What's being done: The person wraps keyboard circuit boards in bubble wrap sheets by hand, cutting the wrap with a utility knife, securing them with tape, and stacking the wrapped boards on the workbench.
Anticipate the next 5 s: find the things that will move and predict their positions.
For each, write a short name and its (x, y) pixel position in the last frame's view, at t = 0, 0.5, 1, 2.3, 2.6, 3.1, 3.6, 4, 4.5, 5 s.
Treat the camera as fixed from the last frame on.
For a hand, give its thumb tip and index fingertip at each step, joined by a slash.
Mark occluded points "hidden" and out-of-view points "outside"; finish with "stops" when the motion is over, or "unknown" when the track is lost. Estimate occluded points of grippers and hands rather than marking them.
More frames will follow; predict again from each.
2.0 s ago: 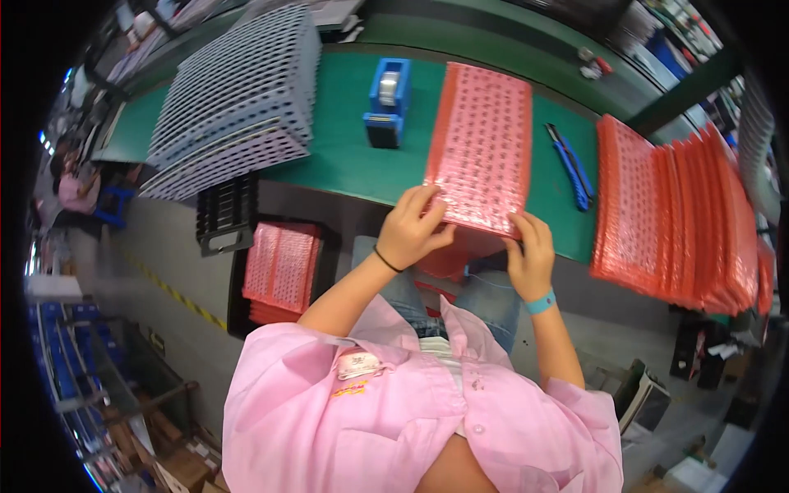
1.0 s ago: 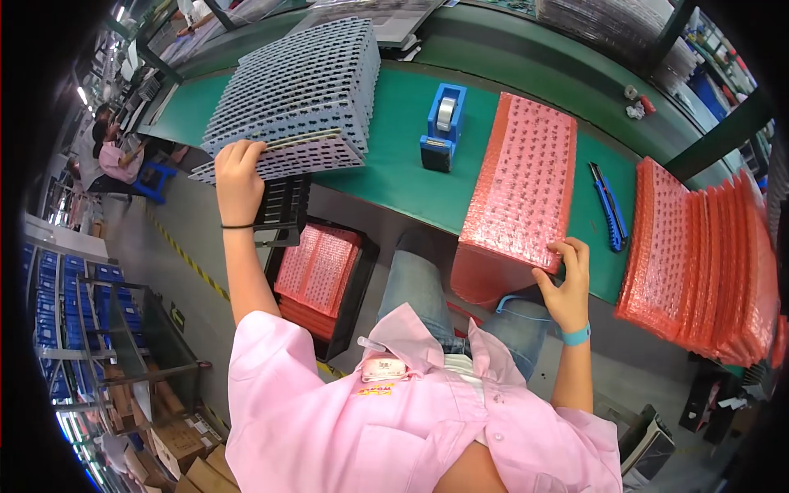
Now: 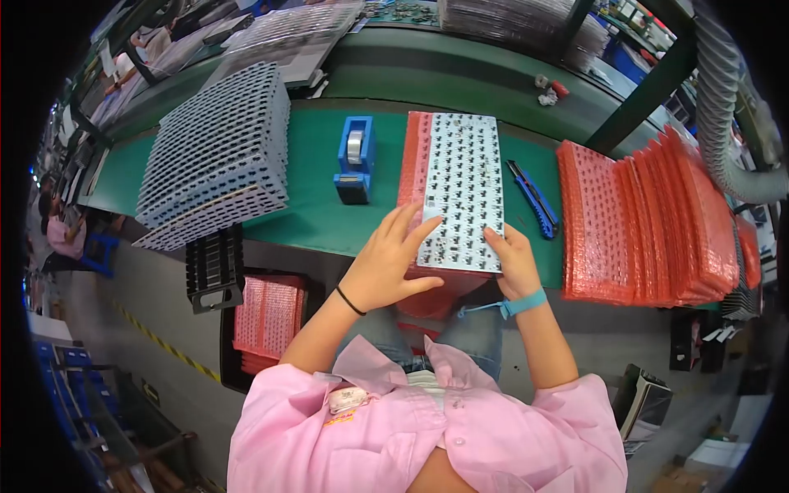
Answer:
left hand: (436, 269)/(442, 228) (423, 272)/(426, 248) (425, 268)/(425, 252) (450, 272)/(457, 251) (512, 239)/(515, 219) (531, 242)/(535, 232) (550, 270)/(557, 270) (568, 301)/(576, 303) (569, 294)/(576, 291) (538, 278)/(544, 260)
right hand: (484, 234)/(479, 220) (486, 242)/(491, 216) (485, 134)/(483, 121) (520, 83)/(507, 55) (463, 122)/(463, 80) (498, 152)/(459, 132) (573, 280)/(527, 232) (712, 327)/(724, 305) (676, 326)/(670, 343) (473, 239)/(459, 238)

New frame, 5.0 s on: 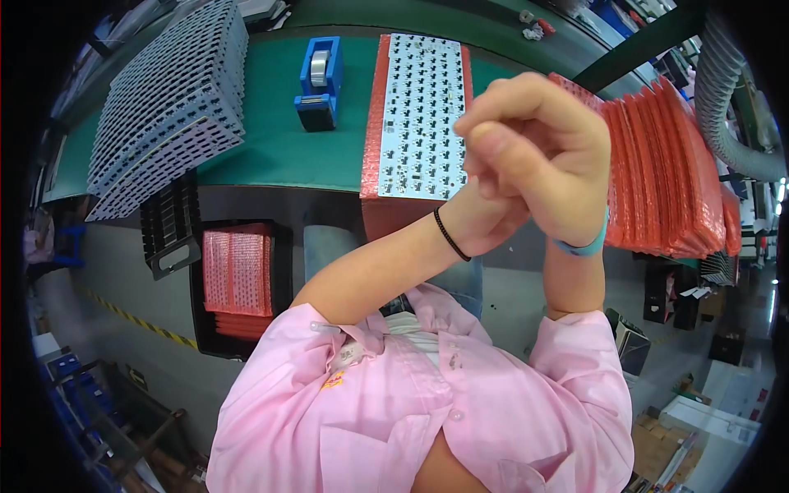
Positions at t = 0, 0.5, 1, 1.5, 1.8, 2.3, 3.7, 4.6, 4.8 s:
red bubble wrap sheet folded around boards: (417, 118) (417, 118) (420, 113) (423, 108) (439, 67) (445, 14) (476, 73) (431, 145) (426, 145)
white keyboard circuit board: (423, 116) (426, 112) (427, 120) (427, 116) (441, 73) outside (457, 53) hidden hidden
left hand: (538, 205)/(544, 184) (434, 204)/(446, 184) (416, 198)/(424, 186) (417, 197)/(423, 190) (425, 169)/(430, 162) (424, 86)/(430, 77) (391, 249)/(388, 240) (376, 222)/(367, 211) (383, 215)/(373, 208)
right hand: (480, 137)/(461, 134) (488, 54)/(487, 48) (441, 55)/(440, 47) (444, 48)/(442, 41) outside outside (536, 55)/(540, 46) (446, 217)/(448, 216) (441, 221)/(442, 217)

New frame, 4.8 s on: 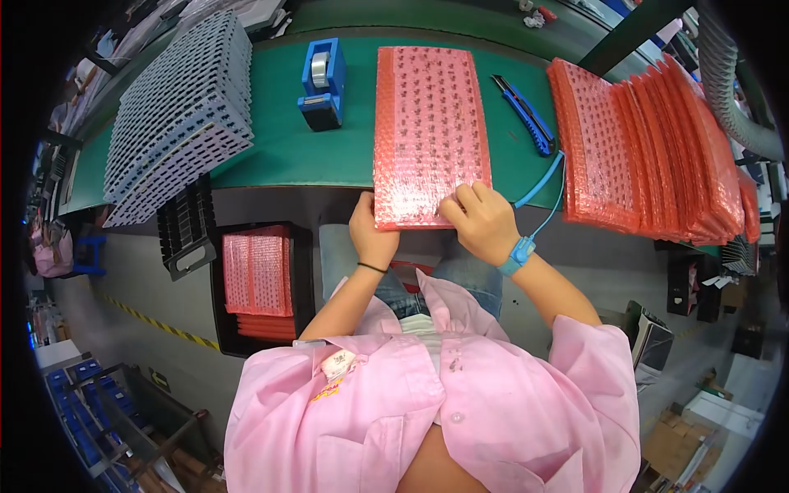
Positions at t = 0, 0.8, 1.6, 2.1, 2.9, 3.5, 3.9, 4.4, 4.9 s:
left hand: (394, 209)/(384, 203) (408, 226)/(407, 228) (416, 250)/(415, 242) (392, 285)/(391, 275) (344, 278)/(346, 263) (354, 232)/(352, 227) (358, 231)/(353, 227) (389, 251)/(386, 229) (386, 210)/(376, 183)
right hand: (449, 212)/(450, 207) (439, 218)/(436, 196) (436, 244)/(434, 237) (416, 230)/(421, 209) (470, 246)/(473, 237) (456, 262)/(470, 239) (404, 225)/(414, 194) (469, 250)/(475, 227) (455, 217)/(453, 182)

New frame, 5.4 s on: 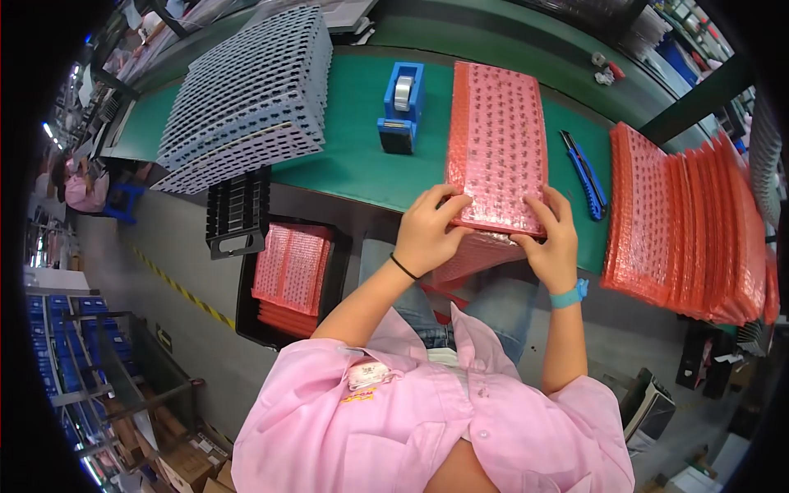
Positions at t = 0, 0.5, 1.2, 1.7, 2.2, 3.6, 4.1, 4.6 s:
red bubble wrap sheet folded around boards: (497, 148) (498, 142) (493, 141) (499, 139) (518, 187) (503, 148) (496, 143) (498, 126)
white keyboard circuit board: (237, 160) (237, 160) (237, 160) (218, 150) (501, 126) (506, 141) (503, 136) (503, 120)
left hand: (464, 229)/(469, 201) (468, 221)/(462, 189) (284, 169)/(281, 140) (194, 155)/(201, 136) (514, 175)/(538, 144) (474, 221)/(475, 199) (475, 218)/(486, 192) (474, 200)/(484, 176)
right hand: (517, 235)/(528, 196) (522, 232)/(536, 197) (527, 231)/(533, 203) (537, 230)/(547, 200) (538, 210)/(541, 172) (525, 175)/(536, 144) (514, 225)/(515, 184) (511, 204)/(511, 166)

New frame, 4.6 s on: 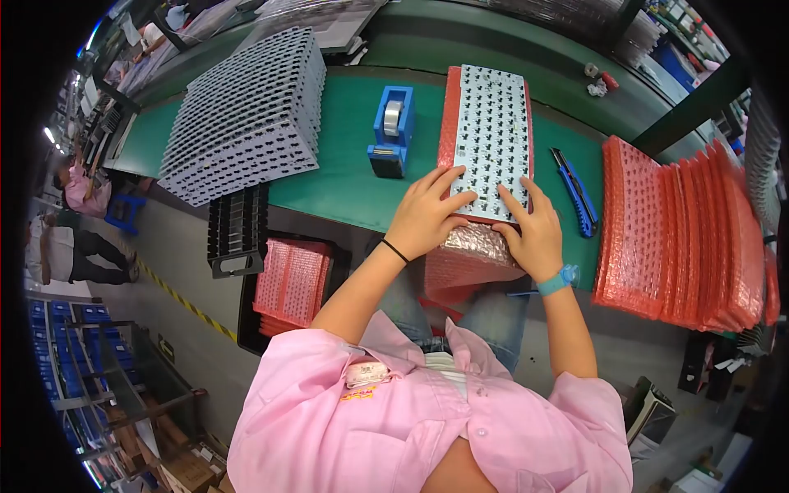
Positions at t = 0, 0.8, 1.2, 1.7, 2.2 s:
left hand: (463, 222)/(473, 198) (273, 135)/(249, 108) (282, 138)/(259, 110) (272, 143)/(251, 114) (264, 143)/(244, 119)
right hand: (500, 225)/(499, 188) (512, 254)/(511, 245) stops

